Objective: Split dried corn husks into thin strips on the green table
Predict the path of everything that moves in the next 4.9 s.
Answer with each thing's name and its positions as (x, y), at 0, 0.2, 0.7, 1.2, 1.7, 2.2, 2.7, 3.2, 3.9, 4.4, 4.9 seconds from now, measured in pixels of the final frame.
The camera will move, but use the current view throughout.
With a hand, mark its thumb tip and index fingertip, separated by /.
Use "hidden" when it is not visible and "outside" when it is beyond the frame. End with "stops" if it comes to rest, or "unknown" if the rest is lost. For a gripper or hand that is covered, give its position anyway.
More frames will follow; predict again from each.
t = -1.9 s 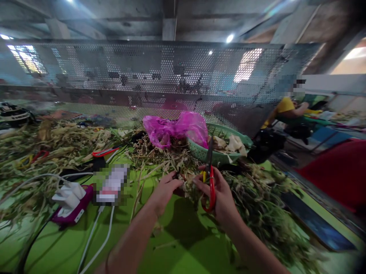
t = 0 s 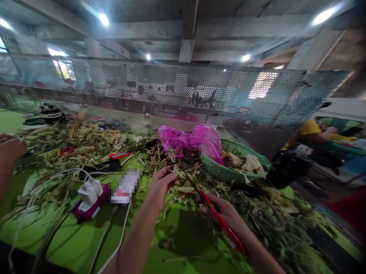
red and yellow handled scissors: (210, 205) (209, 205) (213, 199) (215, 202) (205, 204) (205, 204) (219, 199) (208, 204) (223, 215) stops
small pale frayed husk piece: (177, 170) (176, 170) (176, 166) (176, 169) (180, 175) (181, 177) (177, 175) (179, 177) (207, 197) (206, 196) (211, 198)
left hand: (179, 172)/(178, 167) (178, 172)/(177, 167) (178, 173)/(175, 168) (178, 174)/(175, 171) (181, 177)/(180, 177) (183, 181)/(182, 179) (178, 175)/(178, 174) (182, 178)/(179, 174) (206, 200)/(203, 197) (208, 199)/(203, 197) (210, 206)/(211, 201)
right hand: (199, 210)/(196, 204) (198, 210)/(197, 206) (204, 201)/(202, 198) (203, 210)/(200, 191) (202, 207)/(198, 197) (202, 206)/(197, 198) (210, 200)/(207, 190) (221, 204)/(211, 192) (210, 198)/(206, 196) (212, 196)/(211, 195) (221, 191)/(221, 194)

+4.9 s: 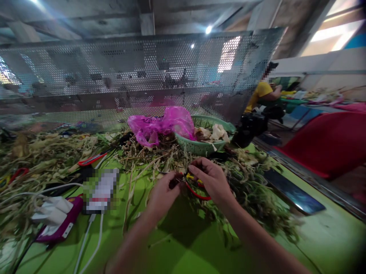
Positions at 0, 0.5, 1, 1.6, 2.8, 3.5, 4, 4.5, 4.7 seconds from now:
left hand: (184, 182)/(185, 177) (184, 183)/(184, 182) (178, 177)/(176, 177) (183, 179)/(183, 179) (177, 174)/(177, 175) (182, 179)/(182, 179) (187, 186)/(187, 182) (183, 180)/(180, 183) (179, 178)/(176, 181)
right hand: (189, 165)/(191, 168) (188, 169)/(190, 173) (184, 176)/(185, 177) (187, 170)/(188, 172) (189, 169)/(187, 160) (185, 170)/(184, 169) (185, 174)/(187, 172) (182, 174)/(184, 175) (186, 169)/(185, 168)

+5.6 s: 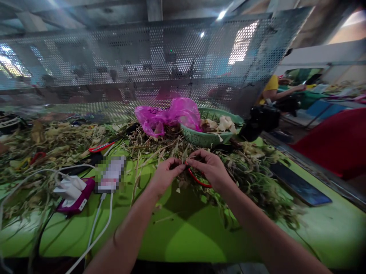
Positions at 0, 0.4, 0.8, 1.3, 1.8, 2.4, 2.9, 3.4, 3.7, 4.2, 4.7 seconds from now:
small pale frayed husk piece: (185, 161) (180, 166) (175, 165) (174, 161) (184, 157) (182, 156) (183, 157) (185, 156) stops
left hand: (187, 166)/(184, 166) (175, 158)/(172, 159) (174, 158)/(171, 160) (173, 158)/(174, 152) (187, 165)/(187, 164) (185, 162)/(183, 162) (188, 164)/(184, 164) (186, 163)/(186, 162) (188, 164)/(186, 165) (186, 164)/(185, 165) (187, 166)/(188, 164)
right hand: (187, 160)/(189, 158) (183, 160)/(185, 162) (180, 169)/(179, 166) (189, 168)/(184, 166) (188, 158)/(189, 155) (188, 158)/(188, 157) (189, 158)/(188, 157) (190, 157)/(191, 158) stops

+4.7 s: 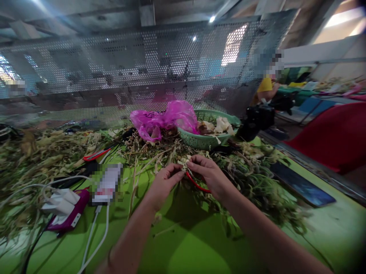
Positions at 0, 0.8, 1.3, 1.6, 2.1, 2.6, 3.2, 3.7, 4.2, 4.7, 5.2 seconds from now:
small pale frayed husk piece: (184, 163) (180, 159) (172, 157) (171, 159) (167, 157) (162, 154) (166, 146) (168, 149) (160, 149) (156, 146) (160, 151)
left hand: (186, 173)/(186, 170) (181, 172)/(182, 171) (178, 168)/(176, 167) (178, 169)/(176, 171) (176, 167)/(174, 170) (171, 159)/(169, 161) (174, 155)/(170, 156) (173, 160)/(170, 160) (167, 157)/(167, 156) (166, 155)/(164, 157) (171, 157)/(170, 157)
right hand: (188, 162)/(190, 166) (185, 164)/(185, 164) (180, 170)/(183, 171) (180, 170)/(182, 171) (178, 173)/(181, 173) (175, 168)/(175, 166) (175, 164)/(180, 162) (173, 171)/(178, 168) (174, 170)/(179, 170) (174, 162)/(178, 169) (174, 163)/(177, 164)

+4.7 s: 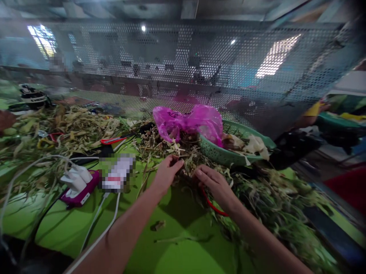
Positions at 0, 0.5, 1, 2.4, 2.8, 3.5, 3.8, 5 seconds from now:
red and yellow handled scissors: (207, 198) (207, 198) (207, 198) (207, 198) (207, 198) (222, 201) (237, 203) hidden
small pale frayed husk piece: (176, 149) (179, 155) (175, 153) (176, 152) (157, 141) (167, 131) hidden hidden
brown dried corn husk: hidden hidden hidden hidden (187, 178) (187, 178) (187, 178) (203, 165)
left hand: (185, 161)/(182, 163) (191, 165)/(188, 164) (188, 162)/(185, 164) (188, 162)/(184, 161) (170, 150)/(167, 152) (174, 144)/(175, 142) (180, 150)/(180, 142) (198, 174)/(194, 177)
right hand: (194, 172)/(195, 180) (193, 173)/(195, 174) (192, 178)/(192, 177) (195, 171)/(194, 171) (196, 183)/(193, 178) (213, 181)/(206, 174) (229, 179)/(223, 172) (204, 168)/(200, 170)

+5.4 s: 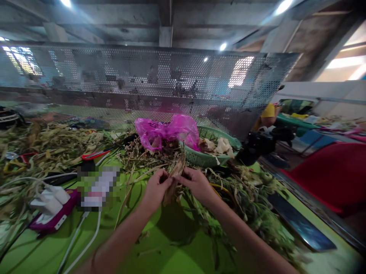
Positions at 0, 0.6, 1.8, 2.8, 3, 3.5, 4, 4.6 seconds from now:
brown dried corn husk: (175, 177) (175, 174) (174, 176) (178, 171) (178, 171) (179, 171) (176, 168) (151, 161)
left hand: (174, 178)/(170, 181) (170, 172)/(167, 175) (172, 179)/(170, 180) (169, 182)/(171, 182) (170, 182)/(171, 182) (170, 178)/(171, 179) (170, 174)/(169, 177) (152, 165)/(149, 172)
right hand: (176, 176)/(175, 179) (180, 173)/(180, 178) (175, 181)/(173, 178) (178, 183)/(176, 182) (178, 183)/(176, 182) (176, 180)/(173, 177) (173, 178)/(169, 174) (236, 166)/(232, 168)

